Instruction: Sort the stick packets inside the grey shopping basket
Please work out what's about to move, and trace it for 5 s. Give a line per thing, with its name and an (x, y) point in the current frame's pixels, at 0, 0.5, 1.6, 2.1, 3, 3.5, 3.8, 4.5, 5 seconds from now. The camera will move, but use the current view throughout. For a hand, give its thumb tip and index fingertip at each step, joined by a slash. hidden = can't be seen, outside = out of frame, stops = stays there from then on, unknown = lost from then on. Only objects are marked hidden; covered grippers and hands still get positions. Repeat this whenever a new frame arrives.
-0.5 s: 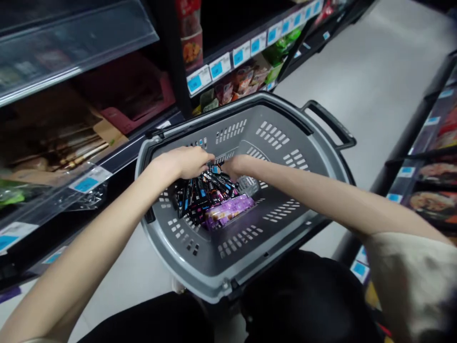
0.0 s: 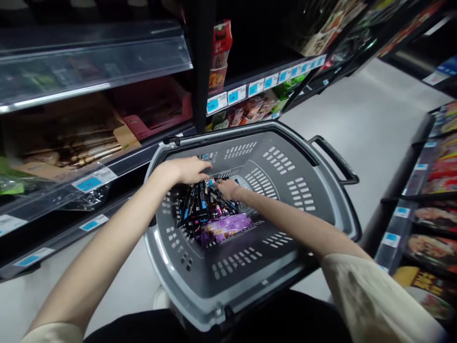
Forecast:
black and blue coffee stick packet with orange stripe: hidden (230, 172) (230, 165) (237, 178) (235, 160) (235, 162) (232, 160) (236, 163) (234, 165)
left hand: (208, 178)/(209, 172) (214, 181)/(216, 169) (234, 155)/(224, 148) (238, 173)/(233, 162) (231, 169)/(226, 157) (230, 174)/(226, 159) (227, 171)/(222, 156) (230, 178)/(225, 160) (226, 180)/(226, 161)
right hand: (222, 195)/(215, 187) (235, 164)/(235, 153) (226, 185)/(220, 181) (240, 178)/(239, 178) (235, 176)/(239, 167) (234, 176)/(239, 168) (232, 182)/(235, 173) (232, 180)/(232, 176) (230, 181)/(232, 178)

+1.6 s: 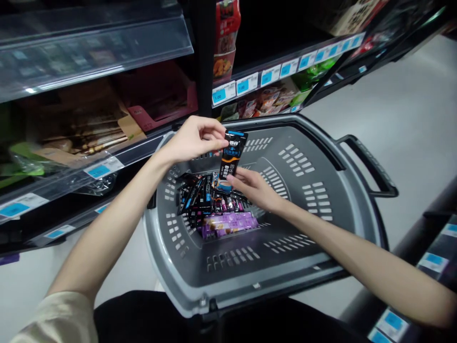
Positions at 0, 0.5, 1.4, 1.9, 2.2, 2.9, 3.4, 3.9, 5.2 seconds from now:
black and blue coffee stick packet with orange stripe: (231, 160) (237, 174) (237, 155) (236, 157) (234, 154) (238, 158) (236, 160) (231, 166) (232, 167)
left hand: (234, 148)/(225, 141) (238, 168)/(235, 157) (232, 164)/(228, 151) (230, 170)/(228, 153) (227, 165)/(223, 150) (230, 174)/(227, 155) (226, 176)/(228, 155) (220, 180)/(226, 164) (231, 175)/(221, 177)
right hand: (225, 181)/(220, 176) (240, 174)/(241, 174) (235, 171)/(241, 162) (234, 171)/(242, 164) (232, 178)/(237, 168) (232, 176)/(233, 172) (230, 177)/(233, 174) (226, 181)/(225, 178) (229, 174)/(231, 177)

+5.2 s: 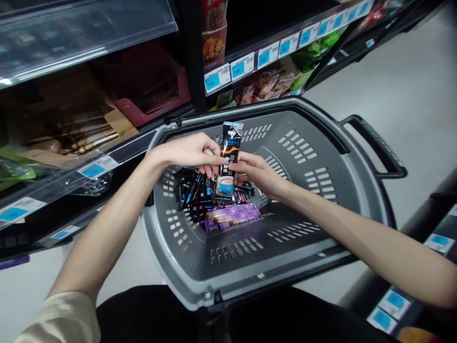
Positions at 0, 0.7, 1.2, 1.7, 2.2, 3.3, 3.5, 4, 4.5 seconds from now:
left hand: (229, 167)/(219, 170) (226, 169)/(220, 172) (225, 170)/(225, 160) (221, 175)/(224, 158) (222, 177)/(224, 159) (221, 181)/(212, 180) (223, 185)/(211, 183) (222, 178)/(211, 184) (221, 181)/(209, 188)
right hand: (227, 166)/(229, 169) (225, 173)/(233, 177) (226, 168)/(235, 171) (222, 179)/(229, 173) (222, 180)/(231, 175) (218, 192)/(232, 191) (219, 192)/(235, 197) (221, 187)/(231, 194) (222, 184)/(238, 200)

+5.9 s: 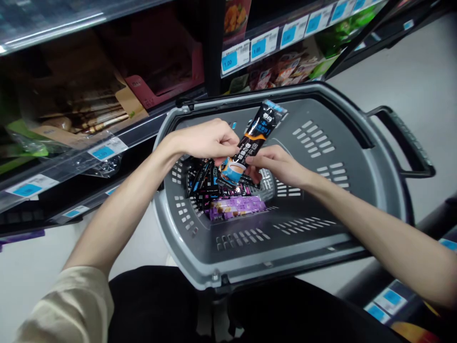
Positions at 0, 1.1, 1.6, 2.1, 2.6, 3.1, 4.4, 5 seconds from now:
black and blue coffee stick packet with orange stripe: (253, 142) (250, 141) (248, 144) (245, 147) (244, 120) (242, 116) (261, 139) (253, 147)
left hand: (232, 153)/(220, 161) (226, 154)/(219, 157) (231, 160)/(219, 163) (237, 164)/(216, 165) (244, 139)/(219, 149) (247, 138)/(246, 120) (253, 142)/(286, 131) (261, 152)/(286, 134)
right hand: (241, 161)/(250, 177) (242, 160)/(249, 172) (242, 163)/(251, 174) (239, 172)/(244, 176) (247, 146)/(249, 152) (253, 140)/(246, 147) (285, 121)/(274, 95) (278, 127)/(270, 119)

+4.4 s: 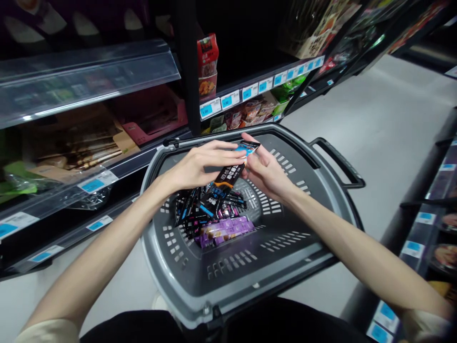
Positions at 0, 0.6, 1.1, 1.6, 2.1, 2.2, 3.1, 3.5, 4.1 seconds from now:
black and blue coffee stick packet with orange stripe: (233, 168) (227, 175) (228, 153) (221, 167) (223, 173) (223, 177) (223, 185) (221, 183) (221, 180)
left hand: (227, 171)/(248, 163) (232, 179)/(247, 165) (232, 165)/(234, 147) (228, 170)/(221, 166) (227, 181)/(217, 174) (229, 172)/(214, 171) (223, 187)/(216, 178) (221, 188)/(213, 176) (221, 185)/(215, 173)
right hand: (246, 155)/(239, 135) (243, 159)/(239, 152) (245, 171)/(239, 170) (226, 180)/(229, 177) (224, 187)/(234, 186) (224, 189)/(234, 187) (221, 183)/(233, 190) (221, 182)/(230, 188) (223, 183)/(228, 187)

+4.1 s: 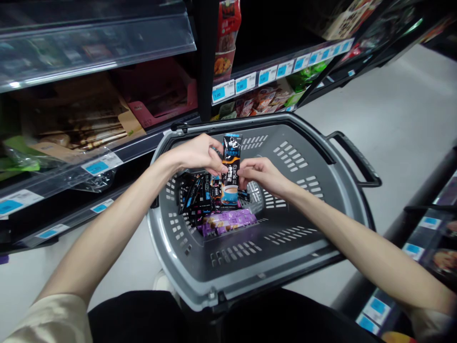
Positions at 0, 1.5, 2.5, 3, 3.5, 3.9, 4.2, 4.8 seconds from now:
black and blue coffee stick packet with orange stripe: (231, 170) (231, 159) (234, 151) (233, 153) (233, 155) (236, 154) (247, 151) (243, 157)
left hand: (231, 175)/(225, 162) (225, 171)/(221, 158) (233, 160)/(226, 157) (233, 157)/(225, 154) (231, 167)/(224, 155) (228, 165)/(225, 159) (235, 183)/(240, 161) (227, 176)/(253, 159)
right hand: (234, 173)/(238, 178) (234, 173)/(237, 168) (238, 165)/(244, 160) (237, 169)/(239, 161) (237, 172)/(239, 159) (237, 170)/(239, 168) (232, 171)/(248, 167) unknown

